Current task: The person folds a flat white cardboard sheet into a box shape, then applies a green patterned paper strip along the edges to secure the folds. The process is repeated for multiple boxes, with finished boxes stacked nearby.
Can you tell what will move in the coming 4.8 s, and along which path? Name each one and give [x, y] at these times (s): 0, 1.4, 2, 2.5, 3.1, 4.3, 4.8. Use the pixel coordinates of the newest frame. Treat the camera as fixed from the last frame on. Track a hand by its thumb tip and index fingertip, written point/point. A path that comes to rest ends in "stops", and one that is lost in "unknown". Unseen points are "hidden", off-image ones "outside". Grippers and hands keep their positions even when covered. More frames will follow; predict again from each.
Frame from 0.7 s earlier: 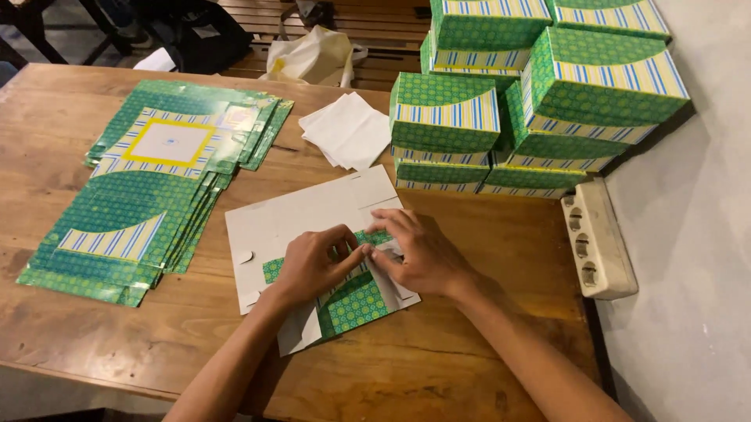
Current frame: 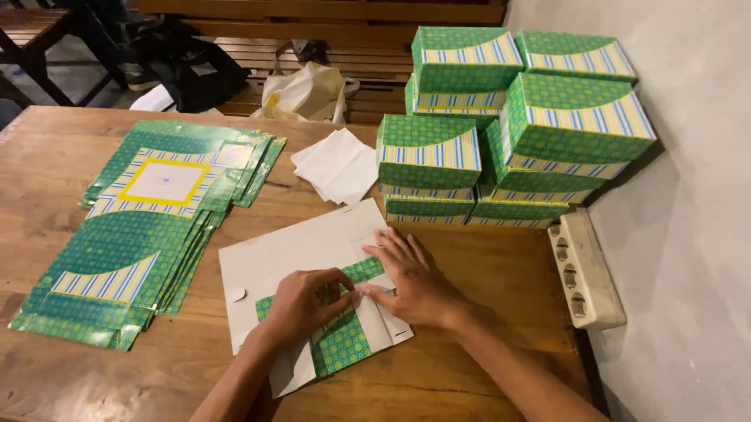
left hand: [354, 299]/[352, 292] [351, 301]/[350, 294] [351, 297]/[351, 292] [351, 290]/[350, 290] [350, 288]/[349, 288] [272, 246]/[316, 237] [303, 260]/[320, 242]
right hand: [363, 290]/[361, 249] [366, 306]/[366, 261] [369, 303]/[366, 259] [375, 348]/[364, 263] [367, 289]/[367, 265] [331, 352]/[311, 338] [323, 372]/[309, 349]

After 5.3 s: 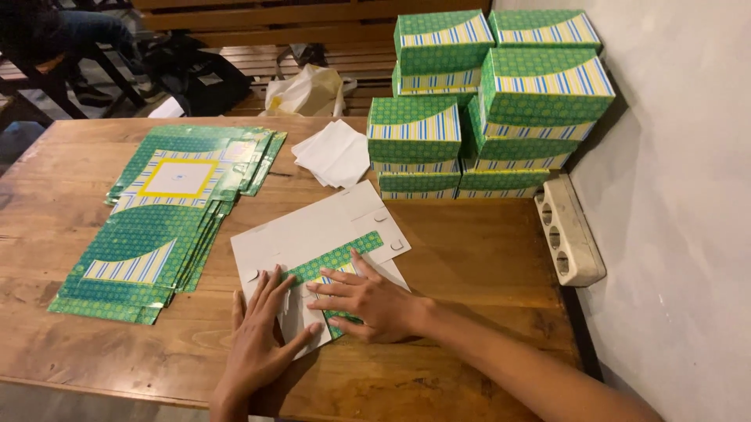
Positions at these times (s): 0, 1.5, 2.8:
left hand: [318, 327]/[298, 276] [322, 340]/[297, 277] [291, 357]/[294, 334]
right hand: [332, 322]/[309, 307] [332, 319]/[309, 295] [402, 267]/[392, 263]

